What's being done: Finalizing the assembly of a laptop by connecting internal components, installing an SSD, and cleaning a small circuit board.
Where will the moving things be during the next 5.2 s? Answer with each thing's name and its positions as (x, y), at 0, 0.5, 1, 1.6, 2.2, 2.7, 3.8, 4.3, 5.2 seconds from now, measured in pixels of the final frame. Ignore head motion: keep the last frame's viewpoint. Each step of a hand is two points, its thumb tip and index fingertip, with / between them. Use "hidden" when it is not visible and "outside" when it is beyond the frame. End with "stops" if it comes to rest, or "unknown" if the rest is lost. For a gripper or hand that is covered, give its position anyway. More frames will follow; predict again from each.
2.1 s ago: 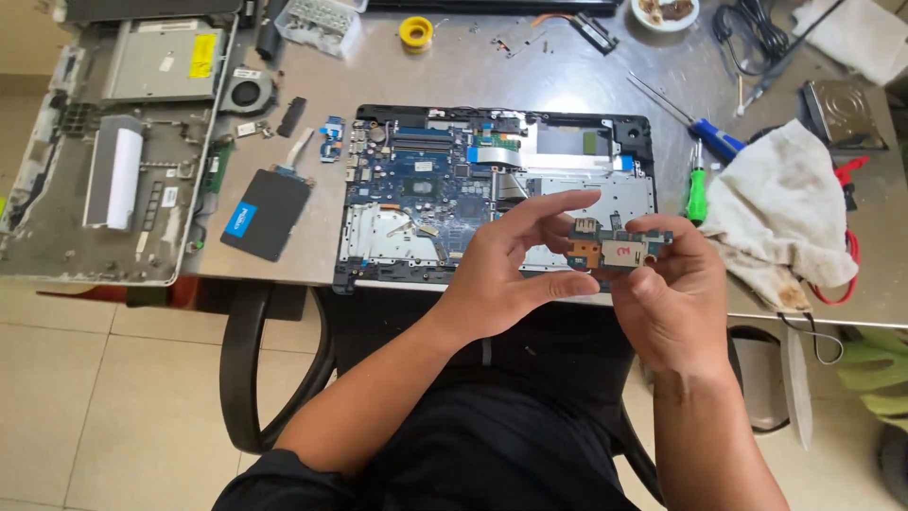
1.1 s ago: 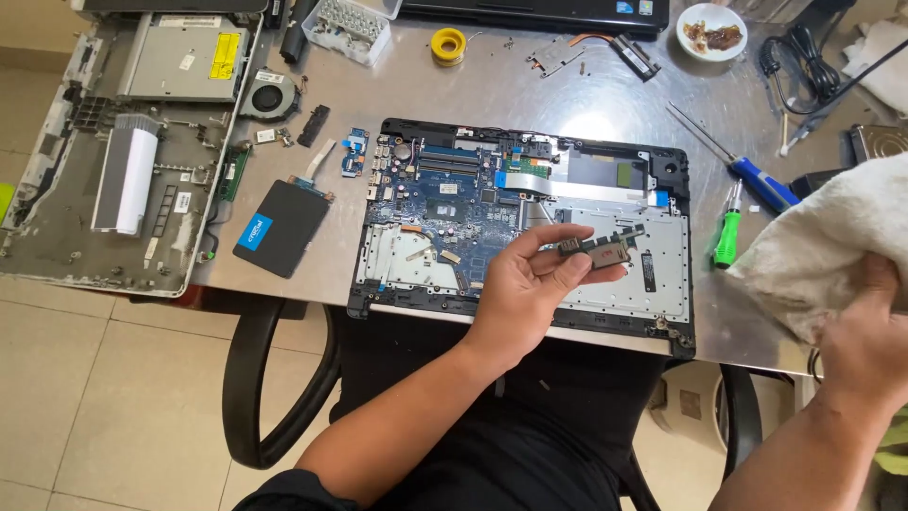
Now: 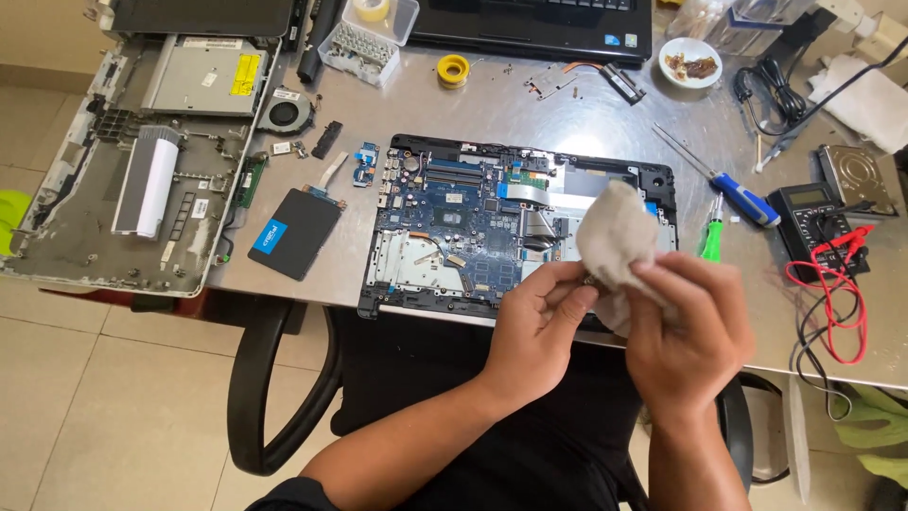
small circuit board with USB port and card reader: (589, 281) (580, 298) (521, 304) (503, 294) (493, 302) (545, 357) (548, 375) (521, 321) (565, 315)
white cleaning cloth: (619, 244) (626, 276) (564, 283) (534, 321) (522, 338) (594, 328) (605, 340) (601, 300) (797, 318)
left hand: (595, 294)/(599, 268) (582, 319)/(583, 291) (495, 301)/(513, 266) (475, 329)/(501, 271) (477, 318)/(499, 269) (556, 368)/(567, 296) (569, 389)/(565, 311) (513, 324)/(500, 258) (567, 323)/(549, 262)
right hand: (633, 270)/(640, 267) (600, 294)/(622, 300) (561, 293)/(590, 260) (508, 321)/(521, 312) (497, 340)/(507, 327) (575, 328)/(586, 333) (592, 354)/(607, 337) (604, 284)/(623, 280) outside/(871, 311)

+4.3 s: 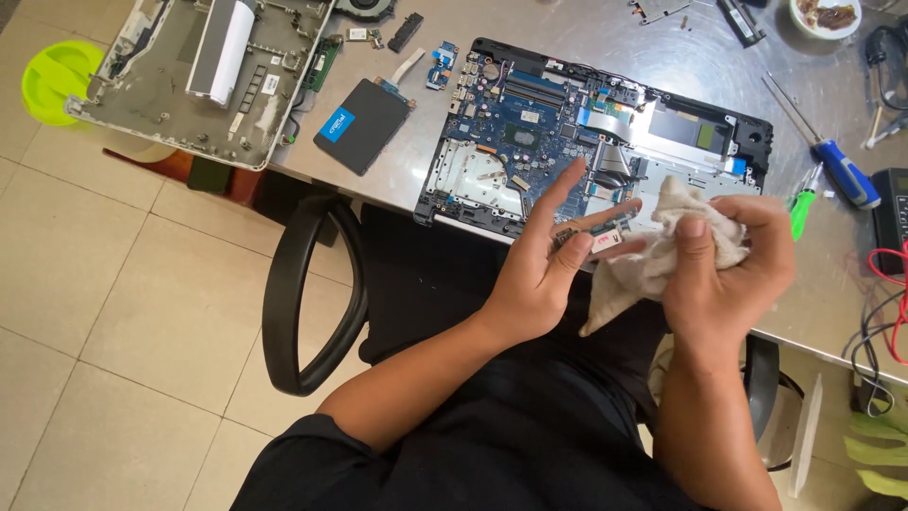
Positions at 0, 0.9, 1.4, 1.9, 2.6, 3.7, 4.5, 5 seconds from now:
small circuit board with USB port and card reader: (596, 236) (640, 242) (609, 172) (465, 153) (492, 91) (660, 49) (640, 4) (647, 14)
white cleaning cloth: (667, 244) (881, 299) (847, 244) stops
open laptop chassis with blue motherboard: (596, 156) (596, 156) (596, 156) (598, 170) (623, 118) stops
grey pen-shaped cleaning tool: (890, 129) (890, 129) (890, 129) (890, 129) (890, 129) (890, 129) (892, 133) (840, 92)
left hand: (589, 236)/(587, 168) (640, 250)/(634, 183) (600, 176)/(601, 167) (471, 145)/(472, 143) (514, 84)/(515, 85) (646, 55)/(670, 23) (638, 16)/(636, 22) (641, 38)/(641, 13)
right hand: (693, 214)/(710, 217) outside (872, 202)/outside (723, 190)/(756, 166) (735, 141)/(754, 118) (684, 43)/(685, 24) (907, 116)/outside unknown

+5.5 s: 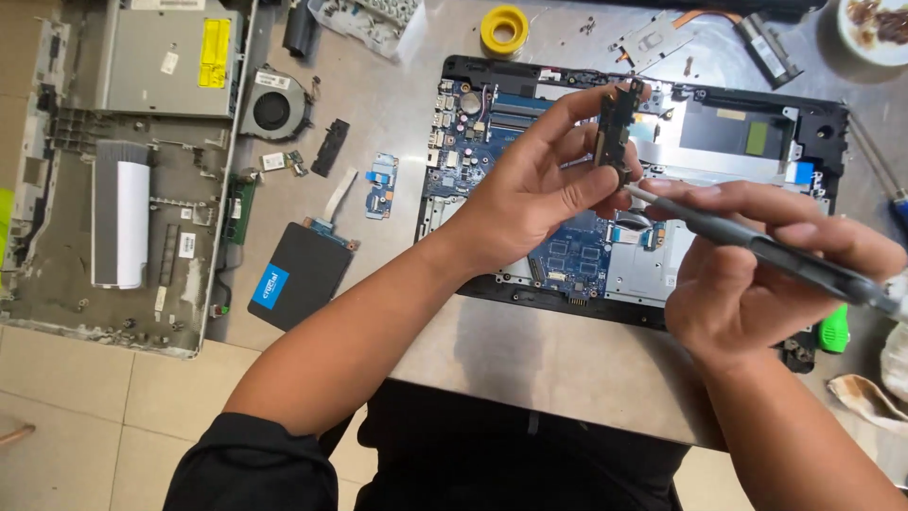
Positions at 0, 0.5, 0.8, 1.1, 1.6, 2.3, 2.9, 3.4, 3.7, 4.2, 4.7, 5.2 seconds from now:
small circuit board with USB port and card reader: (616, 131) (614, 143) (621, 164) (622, 171) (624, 162) (633, 171) (642, 156) (627, 147) (621, 136) (628, 147) stops
grey pen-shaped cleaning tool: (773, 251) (749, 229) (733, 232) (744, 240) (746, 242) (749, 239) (748, 202) (738, 203) (727, 223) (736, 201) (734, 219) (738, 207)
left hand: (613, 178)/(624, 96) (627, 181)/(620, 150) (636, 191)/(634, 157) (638, 195)/(634, 159) (634, 199)/(628, 155) (640, 205)/(635, 161) (634, 188)/(643, 147) (621, 168)/(618, 129) (614, 159)/(610, 122) (620, 168)/(625, 125) (617, 161)/(630, 118) (620, 166)/(635, 127)
right hand: (739, 248)/(796, 236) (749, 255)/(792, 221) (745, 263)/(787, 213) (771, 252)/(743, 221) (771, 268)/(766, 218) (785, 247)/(738, 221) (792, 200)/(737, 188) (774, 207)/(728, 188) (733, 221)/(741, 212) (743, 218)/(738, 192) (717, 222)/(765, 221) (728, 216)/(771, 213)

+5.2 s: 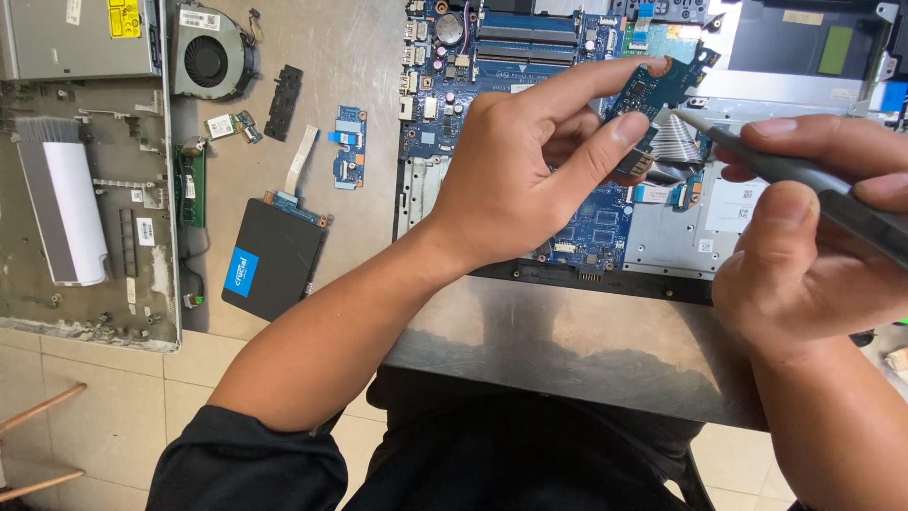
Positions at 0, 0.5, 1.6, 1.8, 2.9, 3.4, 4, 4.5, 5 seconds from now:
small circuit board with USB port and card reader: (653, 102) (665, 109) (675, 122) (675, 127) (680, 119) (678, 127) (667, 99) (670, 111) (617, 194)
grey pen-shaped cleaning tool: (809, 185) (815, 192) (795, 234) (795, 229) (808, 233) (811, 247) (843, 209) (864, 170) (855, 192)
left hand: (638, 125)/(661, 64) (648, 141)/(669, 69) (649, 166)/(662, 93) (650, 169)/(664, 96) (654, 171)/(671, 92) (654, 169)/(672, 99) (646, 139)/(649, 77) (653, 156)/(648, 86) (664, 178)/(672, 158)
right hand: (792, 198)/(861, 193) (788, 193)/(860, 196) (749, 228)/(836, 233) (745, 219)/(832, 226) (772, 225)/(858, 227) (749, 223)/(848, 223) (864, 240)/(898, 202) outside/(868, 140) outside

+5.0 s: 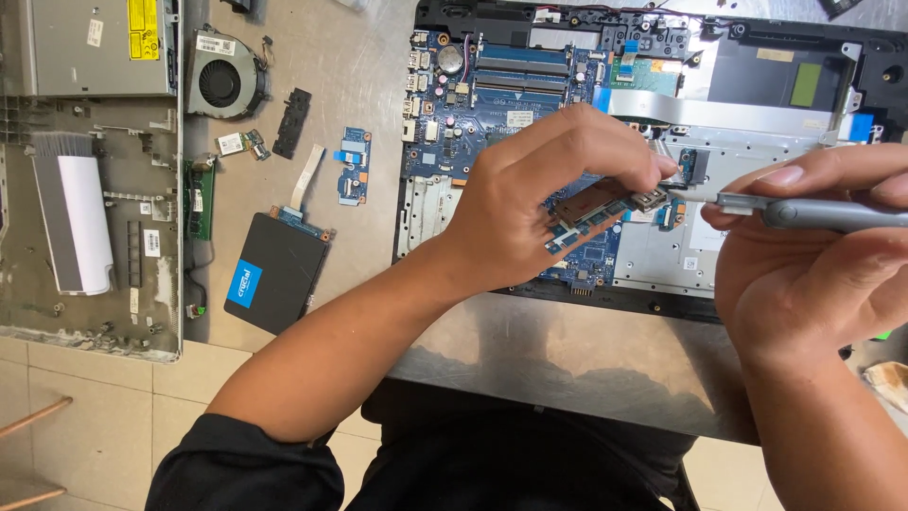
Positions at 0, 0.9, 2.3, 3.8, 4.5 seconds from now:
small circuit board with USB port and card reader: (603, 213) (587, 207) (556, 172) (559, 176) (558, 164)
grey pen-shaped cleaning tool: (816, 214) (791, 257) (671, 180) (651, 182) (787, 154)
left hand: (645, 200)/(651, 182) (621, 186)/(621, 195) (583, 131)/(573, 159) (584, 138)/(578, 164) (606, 167)/(586, 92)
right hand: (904, 252)/(869, 202) (780, 276)/(826, 247) (680, 182)/(690, 160) (658, 182)/(658, 163) (781, 170)/(801, 114)

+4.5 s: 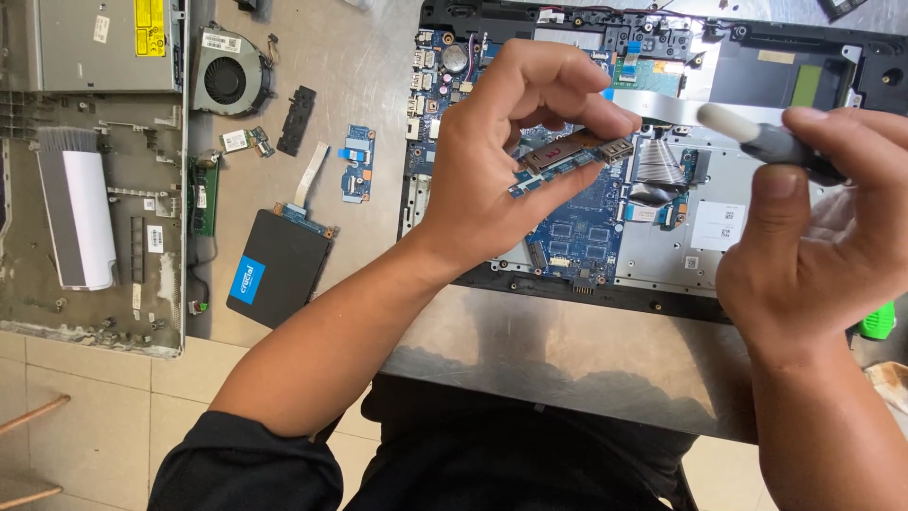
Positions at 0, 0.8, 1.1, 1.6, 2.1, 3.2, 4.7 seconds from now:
small circuit board with USB port and card reader: (567, 158) (582, 177) (581, 175) (580, 178) (582, 181) (581, 187) (606, 190)
grey pen-shaped cleaning tool: (794, 149) (772, 207) (766, 214) (760, 220) (760, 219) (749, 211) (708, 166)
left hand: (614, 161)/(597, 84) (609, 157)/(635, 117) (602, 173)/(635, 120) (599, 181)/(635, 120) (594, 185)/(639, 126) (587, 200)/(635, 139) (617, 174)/(684, 89)
right hand: (789, 164)/(808, 110) (779, 222)/(830, 193) (757, 228)/(812, 197) (737, 229)/(802, 200) (742, 225)/(805, 197) (731, 221)/(793, 189) (685, 198)/(690, 154)

